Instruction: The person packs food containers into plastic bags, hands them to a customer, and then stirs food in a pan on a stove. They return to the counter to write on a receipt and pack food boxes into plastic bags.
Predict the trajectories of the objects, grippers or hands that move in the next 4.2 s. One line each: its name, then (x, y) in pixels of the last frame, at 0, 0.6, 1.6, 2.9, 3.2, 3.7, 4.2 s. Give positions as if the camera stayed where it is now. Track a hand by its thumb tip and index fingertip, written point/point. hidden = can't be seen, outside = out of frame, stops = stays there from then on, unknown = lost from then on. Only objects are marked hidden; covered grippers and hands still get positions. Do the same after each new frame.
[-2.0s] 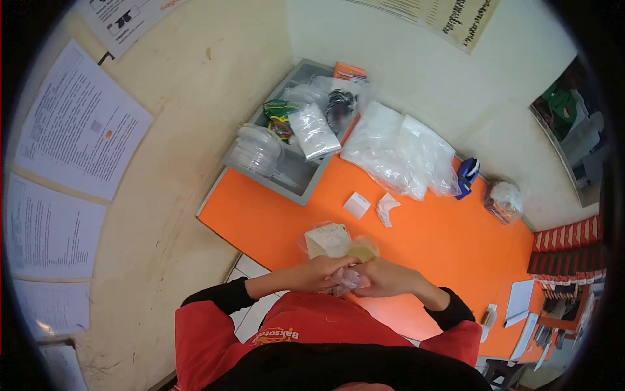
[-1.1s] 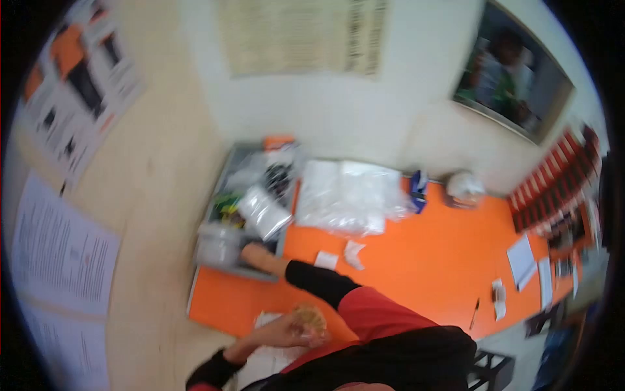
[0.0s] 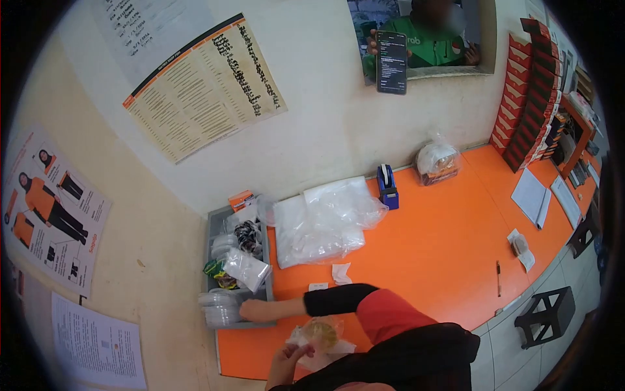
drink cup in clear plastic bag: (319, 334) (368, 323) (423, 274) (402, 271) (403, 274) (397, 278) (397, 269)
food box in clear plastic bag: (330, 354) (330, 354) (330, 354) (330, 354) (330, 354) (330, 354) (418, 305)
thin wrapped straw: hidden (372, 331) (418, 266) hidden hidden hidden (394, 243)
left hand: (302, 345)/(306, 347) (374, 331)/(374, 333) (433, 277)/(429, 273) (408, 276)/(408, 267) (408, 272)/(407, 266) (398, 278)/(394, 269) (400, 285)/(392, 257)
right hand: (248, 316)/(247, 315) (386, 334)/(380, 330) (426, 285)/(420, 284) (414, 268)/(411, 266) (416, 264)/(413, 261) (422, 270)/(418, 257) (423, 284)/(422, 267)

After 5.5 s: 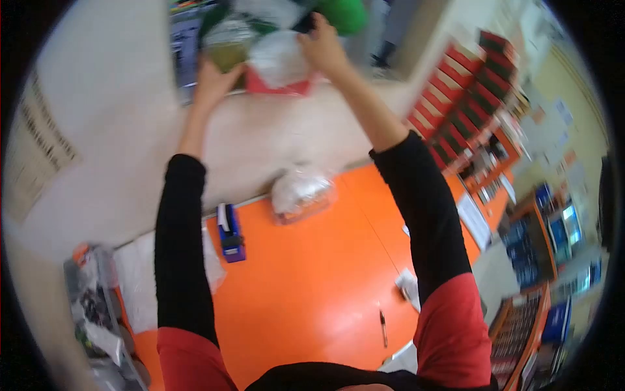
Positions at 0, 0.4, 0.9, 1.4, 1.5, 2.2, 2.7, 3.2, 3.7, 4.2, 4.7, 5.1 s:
drink cup in clear plastic bag: (227, 49) (244, 43) hidden hidden hidden hidden hidden hidden hidden hidden hidden hidden
left hand: (245, 64)/(220, 47) (250, 97)/(215, 72) outside (499, 357)/(496, 357) (509, 350)/(508, 349) (542, 307)/(540, 307) (545, 273)/(543, 273) (549, 266)/(547, 266) (554, 273)/(553, 273) (559, 301)/(558, 303) (562, 330)/(561, 331) (559, 349)/(559, 350)
right hand: (296, 41)/(311, 19) outside outside (503, 366)/(500, 365) (511, 358)/(508, 357) (540, 310)/(538, 309) (546, 275)/(545, 273) (553, 265)/(551, 264) (557, 277)/(555, 277) (560, 304)/(558, 305) (545, 344)/(543, 344) (539, 366)/(537, 368)

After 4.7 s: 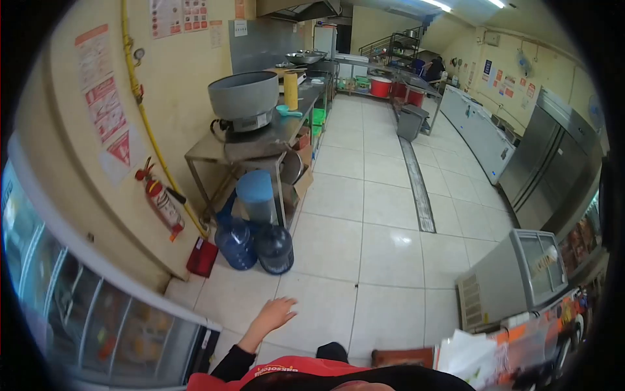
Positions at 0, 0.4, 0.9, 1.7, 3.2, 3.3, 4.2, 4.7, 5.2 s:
white spatula: hidden hidden (311, 56) (293, 67) (275, 72) (273, 70) (276, 67) (273, 73) (287, 64)
left hand: (295, 316)/(293, 306) (336, 192)/(334, 188) (325, 124)/(323, 122) (308, 76)/(307, 77) (297, 69)/(298, 70) stops
right hand: (364, 363)/(365, 365) (382, 251)/(383, 254) (338, 80)/(337, 81) (298, 70)/(298, 69) (280, 68)/(279, 69) (278, 65)/(277, 66) (280, 62)/(280, 63) (279, 70)/(278, 72) (288, 58)/(287, 58)

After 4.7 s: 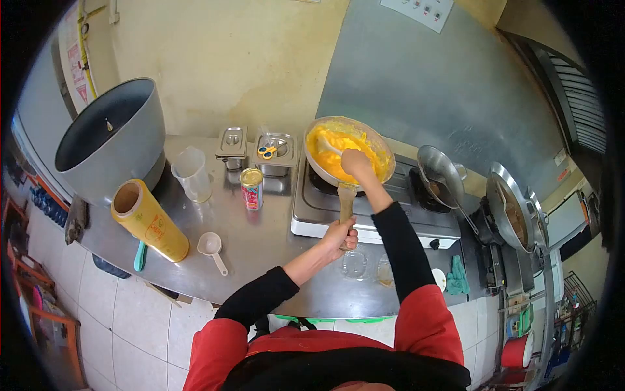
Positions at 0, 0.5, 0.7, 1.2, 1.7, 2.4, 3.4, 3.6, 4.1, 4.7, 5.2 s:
white spatula: (333, 149) (389, 171) (386, 166) (363, 133) (369, 167) (375, 176) (354, 154) (363, 148) (361, 169) (387, 133) (370, 133)
right hand: (347, 159)/(348, 161) (405, 153)/(407, 152) (405, 164)/(407, 164) (380, 137)/(382, 136) (386, 168)/(390, 169) (392, 172)/(394, 171) (367, 162)/(370, 164) (369, 151)/(372, 153) (377, 167)/(380, 171) (400, 127)/(402, 127) (385, 135)/(380, 129)

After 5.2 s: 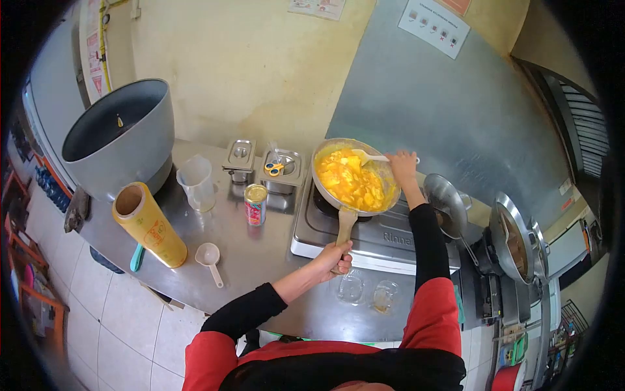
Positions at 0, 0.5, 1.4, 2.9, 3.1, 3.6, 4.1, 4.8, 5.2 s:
white spatula: (378, 158) (376, 172) (352, 239) hidden hidden hidden hidden hidden hidden
left hand: (353, 242)/(349, 248) (354, 240)/(352, 246) (318, 255)/(329, 258) (41, 275)/(41, 273) (31, 259)/(31, 258) (22, 224)/(22, 221) (18, 203)/(19, 202) unknown
right hand: (393, 162)/(388, 156) (391, 182)/(385, 172) (349, 250)/(359, 223) (39, 266)/(40, 266) (30, 252)/(30, 252) (24, 219)/(24, 220) (19, 199)/(19, 199) unknown

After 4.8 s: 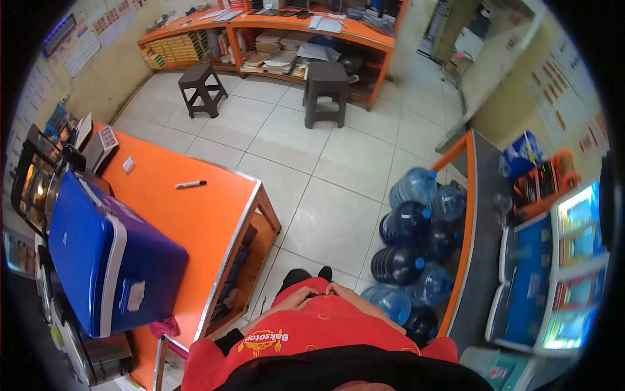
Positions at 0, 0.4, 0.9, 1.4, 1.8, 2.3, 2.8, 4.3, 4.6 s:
left hand: (312, 300)/(319, 291) (316, 182)/(318, 176) (289, 90)/(290, 90) (248, 58)/(248, 60) (185, 55)/(185, 58) (142, 106)/(143, 109) (132, 94)/(132, 97) (183, 24)/(187, 21) (182, 23)/(185, 21)
right hand: (330, 296)/(329, 294) (329, 168)/(328, 176) (295, 70)/(296, 74) (252, 54)/(252, 57) (204, 60)/(205, 62) (162, 68)/(163, 69) (150, 52)/(150, 52) (187, 21)/(187, 21) (190, 19)/(191, 18)

